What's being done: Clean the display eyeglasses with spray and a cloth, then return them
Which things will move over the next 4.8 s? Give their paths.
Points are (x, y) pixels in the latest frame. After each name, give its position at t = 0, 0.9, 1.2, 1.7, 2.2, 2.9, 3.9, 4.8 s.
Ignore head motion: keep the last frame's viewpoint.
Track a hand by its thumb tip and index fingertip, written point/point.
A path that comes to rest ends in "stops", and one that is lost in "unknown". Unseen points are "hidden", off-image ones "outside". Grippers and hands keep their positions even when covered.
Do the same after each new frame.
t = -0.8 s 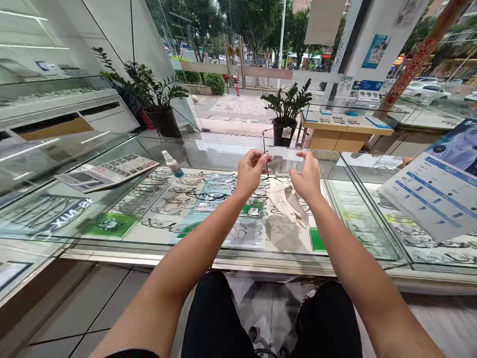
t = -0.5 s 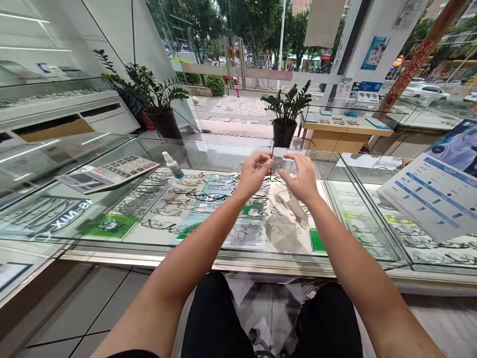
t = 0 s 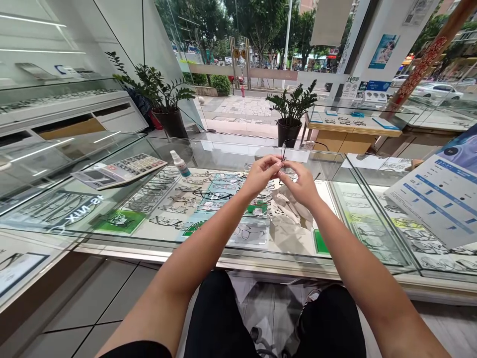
thin round-rimmed eyeglasses: (288, 166) (295, 162) (294, 162) (297, 157) (296, 158) (280, 169) (286, 164) (295, 160)
small spray bottle: (180, 164) (179, 166) (179, 164) (210, 164) (268, 164) (261, 165) (261, 172) (241, 146)
left hand: (287, 164)/(280, 169) (187, 150)/(177, 160) (190, 151)/(178, 158) unknown
right hand: (276, 172)/(275, 167) (279, 172)/(277, 168) (280, 172)/(278, 168) (285, 166)/(283, 163) (291, 157)/(287, 165) (279, 168)/(276, 179) (286, 161)/(281, 169) (292, 158)/(288, 164)

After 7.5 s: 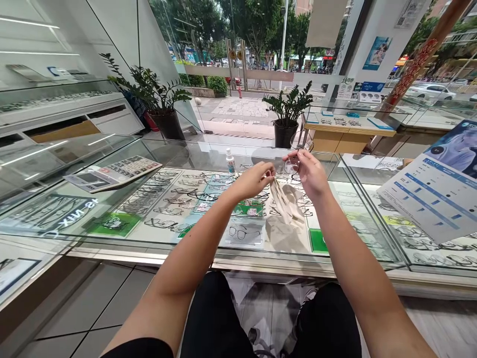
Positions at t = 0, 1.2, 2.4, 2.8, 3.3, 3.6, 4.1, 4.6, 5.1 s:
thin round-rimmed eyeglasses: (296, 156) (279, 163) (290, 156) (290, 155) (288, 156) (288, 156) (288, 156) (284, 158) (281, 160)
beige cleaning cloth: (284, 202) (268, 191) (277, 180) (277, 179) (277, 182) (277, 179) (280, 179) (278, 181) (280, 184)
left hand: (273, 178)/(273, 179) (263, 172)/(260, 171) (284, 169)/(284, 172) (286, 169)/(287, 171) (287, 174)/(287, 171) (289, 177)/(286, 179) (293, 178)/(291, 173) (293, 176)/(289, 173) (292, 173)/(287, 175)
right hand: (296, 150)/(290, 157) (280, 166)/(274, 174) (289, 155)/(282, 161) (290, 155)/(282, 161) (290, 156)/(282, 162) (289, 157)/(282, 162) (289, 157)/(282, 162) (286, 158)/(277, 161) (286, 159)/(273, 164)

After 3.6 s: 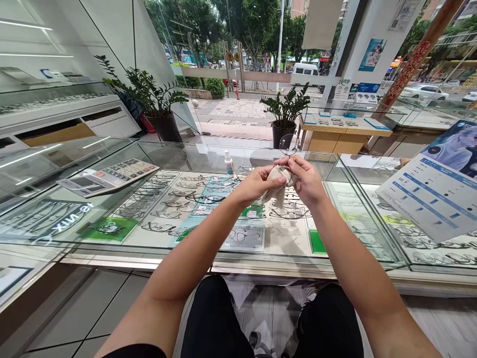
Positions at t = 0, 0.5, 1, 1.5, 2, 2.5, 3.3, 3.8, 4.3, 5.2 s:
thin round-rimmed eyeglasses: (288, 158) (287, 158) (283, 160) (281, 162) (287, 165) (289, 165) (287, 163) (285, 163) (280, 164) (277, 170)
beige cleaning cloth: (277, 182) (281, 182) (280, 183) (281, 187) (279, 189) (282, 185) (278, 186) (278, 192) (268, 180) (271, 182)
left hand: (289, 179)/(285, 180) (293, 180)/(290, 175) (293, 178)/(288, 175) (292, 175)/(286, 177) (288, 168)/(285, 179) (295, 183)/(289, 178) (292, 182)/(289, 177) (287, 167)/(278, 179) (265, 149)/(270, 164) (275, 168)/(275, 168)
right hand: (288, 159)/(281, 164) (288, 158)/(281, 163) (285, 160)/(276, 163) (286, 161)/(272, 166) (285, 163)/(277, 168) (286, 160)/(282, 167) (287, 159)/(281, 164) (282, 162)/(277, 164) (287, 160)/(285, 168) (278, 169)/(279, 178)

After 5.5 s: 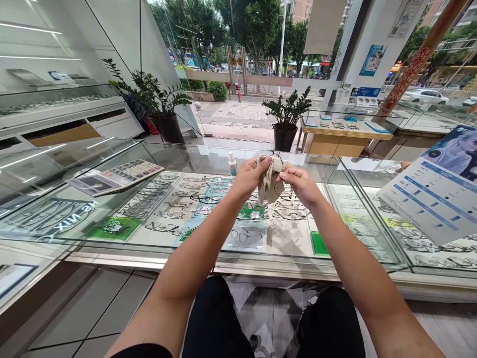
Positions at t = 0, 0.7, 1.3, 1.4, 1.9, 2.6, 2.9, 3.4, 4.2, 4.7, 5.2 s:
thin round-rimmed eyeglasses: (278, 174) (278, 172) (276, 172) (277, 171) (277, 172) (277, 172) (276, 171) (291, 166) (289, 167) (286, 169) (282, 155)
beige cleaning cloth: (269, 182) (270, 179) (263, 183) (265, 183) (264, 185) (266, 184) (265, 186) (263, 173) (257, 173) (260, 173) (247, 163)
left hand: (275, 157)/(274, 171) (286, 176)/(278, 166) (279, 160)/(272, 170) (284, 169)/(274, 169) (283, 175)/(277, 167) (280, 170)/(277, 168) (283, 166)/(272, 170) (256, 139)/(257, 149) (288, 181)/(280, 148) (287, 180)/(281, 157) (276, 164)/(256, 144)
right hand: (278, 174)/(277, 181) (280, 174)/(279, 183) (273, 180)/(273, 189) (274, 179)/(274, 187) (277, 177)/(274, 186) (279, 174)/(280, 185) (272, 181)/(273, 190) (292, 161)/(290, 170) (294, 170)/(298, 182) (293, 172)/(294, 182) (288, 171)/(304, 148)

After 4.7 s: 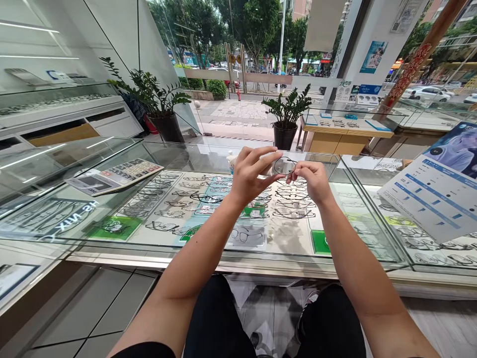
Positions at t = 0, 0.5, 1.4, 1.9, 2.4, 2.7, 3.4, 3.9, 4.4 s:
thin round-rimmed eyeglasses: (286, 167) (282, 153) (280, 151) (278, 150) (278, 151) (279, 151) (283, 150) stops
beige cleaning cloth: (259, 172) (247, 162) (247, 161) (246, 162) (247, 163) (248, 164) (249, 160) (252, 162) (255, 163)
left hand: (287, 179)/(281, 156) (276, 162)/(255, 142) (272, 157)/(254, 143) (272, 159)/(251, 142) (273, 163)/(253, 143) (273, 163)/(254, 143) (273, 159)/(258, 144) (275, 160)/(260, 143) (275, 160)/(262, 145)
right hand: (293, 171)/(294, 181) (288, 169)/(305, 146) (291, 160)/(301, 146) (291, 161)/(298, 147) (290, 163)/(295, 150) (290, 163)/(296, 149) (292, 163)/(306, 139) stops

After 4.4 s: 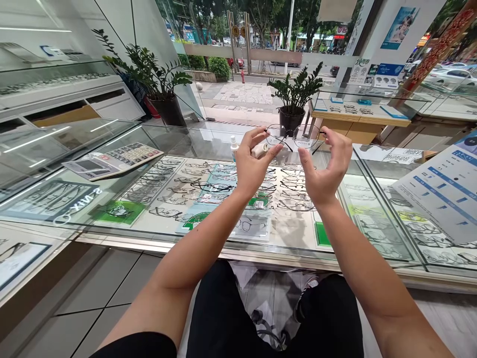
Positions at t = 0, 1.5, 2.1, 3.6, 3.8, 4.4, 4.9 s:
left hand: (283, 147)/(268, 129) (281, 147)/(262, 124) (280, 144)/(260, 127) (281, 145)/(260, 125) (281, 145)/(260, 124) (280, 144)/(262, 125) (277, 144)/(257, 123)
right hand: (298, 151)/(317, 127) (300, 153)/(319, 125) (300, 150)/(313, 129) (299, 149)/(309, 132) (299, 149)/(309, 132) (299, 150)/(316, 125) (304, 148)/(313, 123)

